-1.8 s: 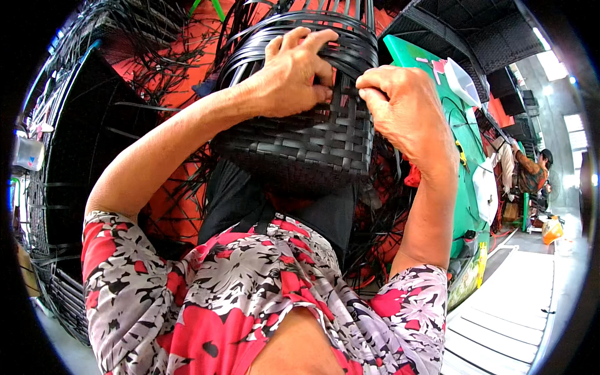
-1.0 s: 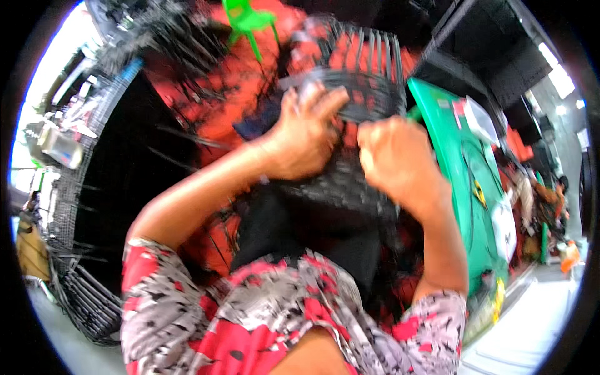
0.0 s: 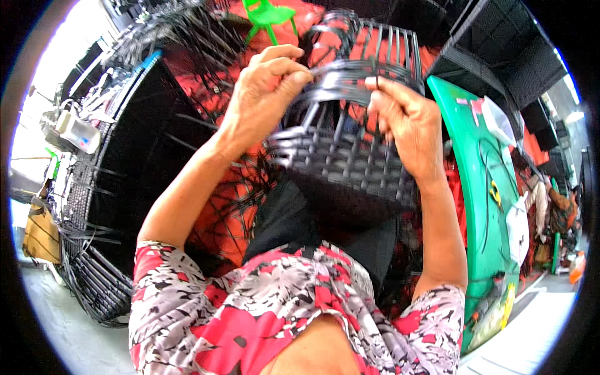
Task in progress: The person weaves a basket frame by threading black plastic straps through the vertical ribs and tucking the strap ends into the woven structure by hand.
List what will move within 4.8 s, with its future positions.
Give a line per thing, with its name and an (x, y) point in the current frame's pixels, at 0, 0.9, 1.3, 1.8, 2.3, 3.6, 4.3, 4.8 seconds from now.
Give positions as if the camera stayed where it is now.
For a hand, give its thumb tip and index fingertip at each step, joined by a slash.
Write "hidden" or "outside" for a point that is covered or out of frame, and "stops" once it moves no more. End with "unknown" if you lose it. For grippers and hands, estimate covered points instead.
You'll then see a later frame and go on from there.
black woven basket frame: (347, 108) (356, 119) (348, 119) (322, 123) (350, 121) (359, 131) (369, 128) (387, 138)
black plastic strap: (342, 82) (330, 124) (329, 117) (303, 93) (350, 104) (316, 133) (342, 139) (353, 161)
left hand: (305, 82)/(307, 77) (318, 124)/(328, 114) (325, 113)/(317, 114) (267, 82)/(287, 92) (343, 108)/(339, 119) (219, 148)/(217, 150) (332, 141)/(325, 146) (227, 191)/(221, 192)
right hand: (372, 98)/(370, 83) (340, 132)/(345, 129) (335, 121)/(336, 116) (310, 104)/(307, 89) (355, 98)/(349, 90) (405, 151)/(400, 132) (414, 190)/(419, 179) (407, 209)/(421, 197)

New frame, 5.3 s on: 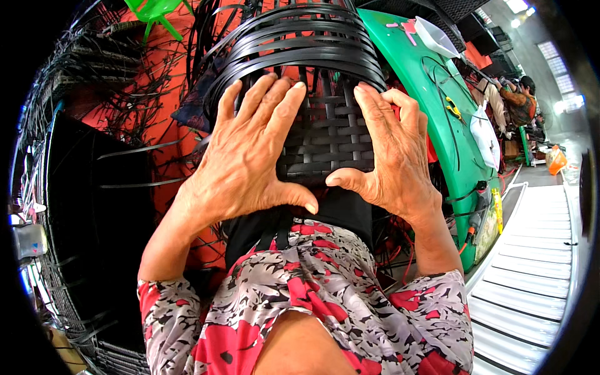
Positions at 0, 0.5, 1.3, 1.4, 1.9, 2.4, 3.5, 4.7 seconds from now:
black woven basket frame: (298, 80) (299, 82) (282, 73) (281, 71) (273, 56) (289, 64) (255, 91) (267, 73)
black plastic strap: (323, 99) (320, 115) (296, 94) (296, 94) hidden hidden hidden hidden
left hand: (311, 205)/(296, 88) (301, 194)/(294, 112) (267, 171)/(239, 110) (262, 170)/(237, 104) (327, 162)/(335, 79) (355, 170)/(364, 98) (303, 162)/(289, 96) (250, 60)/(246, 45)
right hand: (327, 180)/(367, 95) (321, 185)/(351, 116) (323, 149)/(376, 101) (313, 143)/(357, 96) (336, 119)/(351, 88) (357, 126)/(374, 99) (314, 184)/(338, 112) (278, 62)/(275, 57)

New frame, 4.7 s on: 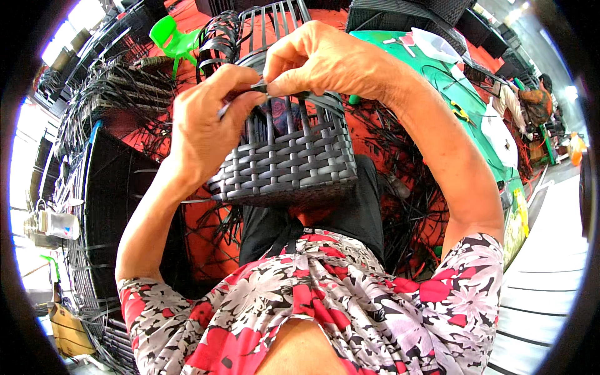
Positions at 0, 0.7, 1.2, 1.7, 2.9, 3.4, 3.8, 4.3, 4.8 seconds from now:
black plastic strap: (260, 87) (290, 72) (275, 84) (238, 84) (419, 136) (393, 157) (374, 179) (395, 169) (349, 116)
left hand: (256, 95)/(252, 84) (305, 119)/(324, 95) (274, 110)/(282, 99) (227, 108)/(221, 95) (299, 133)/(295, 134) (333, 154)/(333, 158) (340, 175)/(339, 173) (336, 184)/(334, 175) (293, 126)/(303, 112)
right hand: (275, 95)/(274, 91) (295, 78)/(297, 76) (280, 83)/(278, 87) (254, 92)/(257, 86) (476, 143)/(475, 133) (438, 160)/(433, 161) (388, 192)/(392, 186) (415, 183)/(414, 164) (393, 135)/(375, 114)

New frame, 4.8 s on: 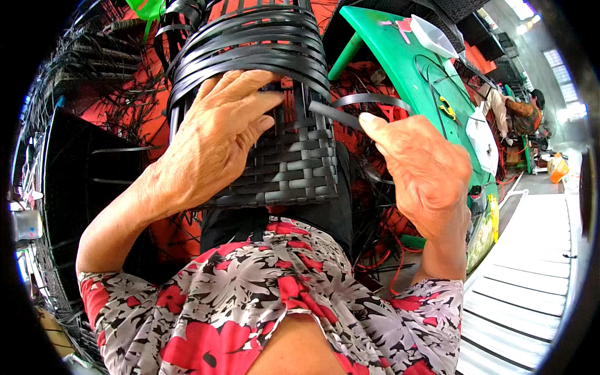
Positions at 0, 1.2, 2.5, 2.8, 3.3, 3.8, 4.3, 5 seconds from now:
black woven basket frame: (255, 94) (249, 100) (268, 99) (273, 101) (249, 107) (266, 99) (259, 98) (272, 75)
black plastic strap: (337, 114) (280, 105) (289, 99) (303, 117) (234, 125) (259, 135) (245, 111) (201, 98)
left hand: (262, 118)/(276, 101) (273, 99)/(268, 110) (275, 128)/(277, 111) (286, 134)/(284, 115) (238, 122)/(227, 127) (226, 130)/(232, 117) (223, 133)/(220, 117) (200, 141)/(190, 139)
right hand: (388, 146)/(373, 119) (297, 132)/(291, 116) (311, 105)/(303, 90) (326, 122)/(320, 120) (262, 133)/(256, 127) (282, 127)/(262, 120) (263, 112)/(260, 106) (229, 132)/(233, 117)

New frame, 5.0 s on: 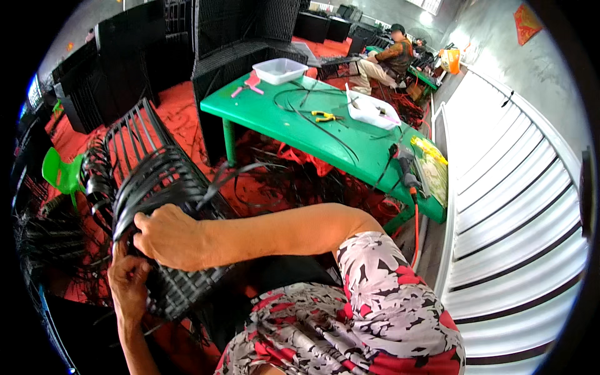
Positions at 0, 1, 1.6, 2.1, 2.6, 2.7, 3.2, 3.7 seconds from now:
black woven basket frame: (167, 208) (213, 255) (209, 240) (225, 251) stops
black plastic strap: (134, 244) (209, 269) (175, 289) (174, 287) (178, 306) (191, 300) (211, 289) (228, 239)
left hand: (147, 269)/(142, 270) (196, 285)/(190, 272) (183, 280)/(175, 288) (175, 283)/(178, 295) (183, 300)/(182, 298) (188, 301)/(186, 302) (166, 308)/(166, 304) (168, 370)/(162, 369)
right hand: (157, 256)/(155, 247) (210, 270)/(208, 270) (199, 285)/(196, 278) (188, 290)/(185, 281) (190, 304)/(190, 291) (193, 294)/(193, 284) (298, 279)/(295, 268) (307, 308)/(301, 308)

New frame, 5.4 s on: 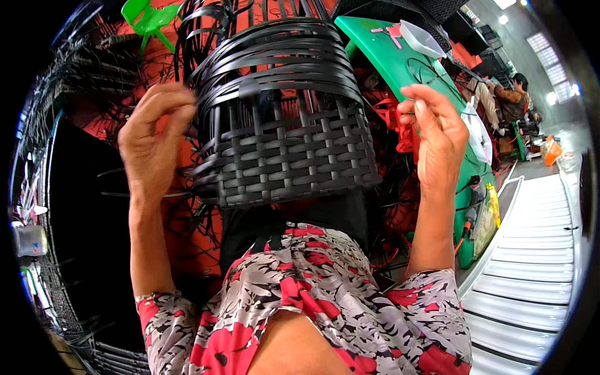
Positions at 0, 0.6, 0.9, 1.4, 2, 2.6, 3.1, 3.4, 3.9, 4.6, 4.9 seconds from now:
black woven basket frame: (281, 98) (281, 98) (281, 98) (281, 98) (281, 98) (281, 98) (281, 98) (281, 98) (281, 98) (281, 98) (243, 81)
black plastic strap: hidden (294, 41) (385, 76) (369, 81) (370, 80) (362, 172) (336, 120) (347, 151) (473, 133) (294, 68) (307, 81)
left hand: (195, 109)/(190, 98) outside outside (91, 24)/outside (386, 226)/(407, 209) (350, 161)/(360, 132) (352, 139)/(370, 169) (373, 166)/(377, 198) (311, 96)/(290, 39) (312, 143)/(314, 129) (261, 86)/(275, 74)
right hand: (423, 99)/(413, 87) (273, 14)/(287, 25) outside/(436, 4) (406, 106)/(395, 102) (394, 115)/(378, 119) (383, 200)/(376, 202) (389, 179)/(380, 169) (355, 171)/(353, 148) (483, 129)/(466, 119) (303, 72)/(299, 68) (312, 83)/(316, 82)

